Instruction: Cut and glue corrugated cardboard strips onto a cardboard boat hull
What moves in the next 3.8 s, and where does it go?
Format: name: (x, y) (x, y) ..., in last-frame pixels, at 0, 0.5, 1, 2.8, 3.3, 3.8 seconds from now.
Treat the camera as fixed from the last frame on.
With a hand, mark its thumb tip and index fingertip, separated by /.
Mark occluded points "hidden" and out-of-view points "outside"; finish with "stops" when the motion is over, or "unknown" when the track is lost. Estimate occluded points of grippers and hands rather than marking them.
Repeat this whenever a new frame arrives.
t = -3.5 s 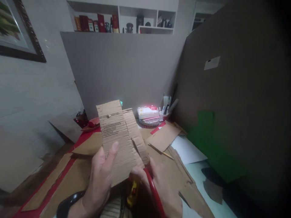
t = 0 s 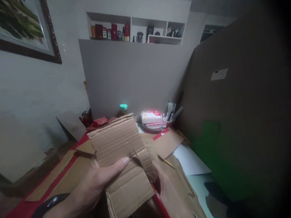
corrugated cardboard piece: (122, 165) (122, 168) (122, 172) (123, 180) (127, 184) (127, 189)
red-handled scissors: (152, 187) (150, 186) (151, 192) (146, 191) (146, 192) (144, 185)
narrow cardboard offcut strip: (145, 159) (143, 161) (143, 163) (142, 167) stops
left hand: (131, 156)/(126, 140) (128, 154)/(129, 149) (125, 147)/(120, 136) (128, 152)/(127, 144) (129, 157)/(131, 149) (131, 158)/(134, 152)
right hand: (134, 184)/(133, 169) (133, 187)/(130, 172) (135, 187)/(136, 169) (132, 177)/(133, 173) (133, 181)/(136, 175) (129, 185)/(132, 173)

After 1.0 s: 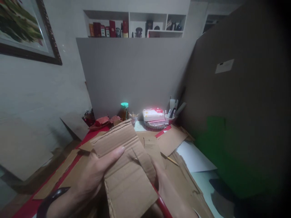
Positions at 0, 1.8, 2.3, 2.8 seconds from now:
corrugated cardboard piece: (124, 170) (125, 179) (129, 183) (129, 187)
red-handled scissors: (154, 190) (149, 189) (150, 190) (146, 183)
left hand: (126, 145)/(121, 134) (129, 150)/(129, 142) (130, 155)/(133, 147) (133, 157)/(136, 150)
right hand: (137, 186)/(138, 167) (134, 175)/(135, 171) (136, 179)/(138, 173) (131, 184)/(134, 171)

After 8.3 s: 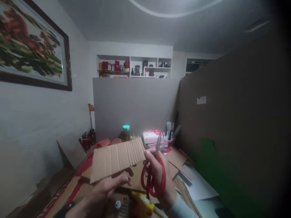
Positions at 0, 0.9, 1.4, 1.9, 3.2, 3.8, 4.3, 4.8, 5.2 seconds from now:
corrugated cardboard piece: (117, 159) (98, 147) (113, 151) (95, 152) (96, 152) (96, 154) (99, 155) (107, 159) (109, 158)
red-handled scissors: (155, 165) (143, 165) (138, 168) (148, 150) (141, 164) (140, 165) (141, 164) (145, 161) (146, 163)
right hand: (146, 149)/(147, 158) (132, 170)/(137, 162) (141, 168)/(136, 154) (144, 152)/(146, 149) (130, 164)/(133, 162) (130, 164)/(132, 166) (132, 161)/(135, 172) (131, 167)/(138, 167) (134, 160)/(140, 170)

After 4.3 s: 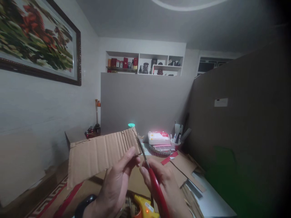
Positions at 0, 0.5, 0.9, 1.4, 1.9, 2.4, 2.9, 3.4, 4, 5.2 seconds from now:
corrugated cardboard piece: (103, 154) (112, 160) (114, 159) (145, 164) (156, 174) (145, 184) (125, 168) (124, 170) (124, 171) hidden
red-handled scissors: (150, 170) (155, 168) (155, 169) (181, 155) (190, 150) (177, 159) (153, 170) (148, 179) (148, 179) (152, 178)
left hand: (134, 149)/(137, 151) (143, 157)/(144, 157) (142, 157)/(146, 165) (148, 201)/(153, 197) (144, 197)/(151, 193) (155, 167)/(151, 160) (127, 146)/(126, 139) (126, 144)/(122, 143) (127, 144)/(126, 141) unknown
right hand: (139, 166)/(142, 178) (139, 174)/(146, 173) (142, 164)/(147, 177) (169, 142)/(169, 148) (176, 145)/(179, 143) (162, 148)/(167, 149) (138, 176)/(140, 170) (132, 192)/(133, 182) (138, 178)/(145, 193) (139, 174)/(143, 185)

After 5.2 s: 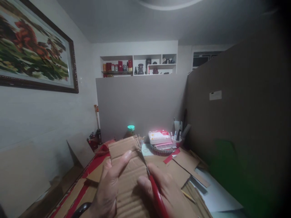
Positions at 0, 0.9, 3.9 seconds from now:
corrugated cardboard piece: hidden (136, 182) outside
right hand: (137, 176)/(143, 187) (143, 168)/(141, 175) unknown

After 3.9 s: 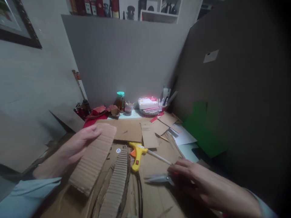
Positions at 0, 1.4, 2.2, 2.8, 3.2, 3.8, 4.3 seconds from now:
corrugated cardboard piece: (95, 157) (113, 151) (136, 114) (142, 120) (142, 118) (144, 120) (147, 125)
left hand: (106, 131)/(111, 124) (130, 120)/(132, 123) (128, 108)/(129, 105) (132, 110)/(134, 106) (124, 103)/(132, 97) (139, 112)/(134, 93) (149, 133)/(153, 100)

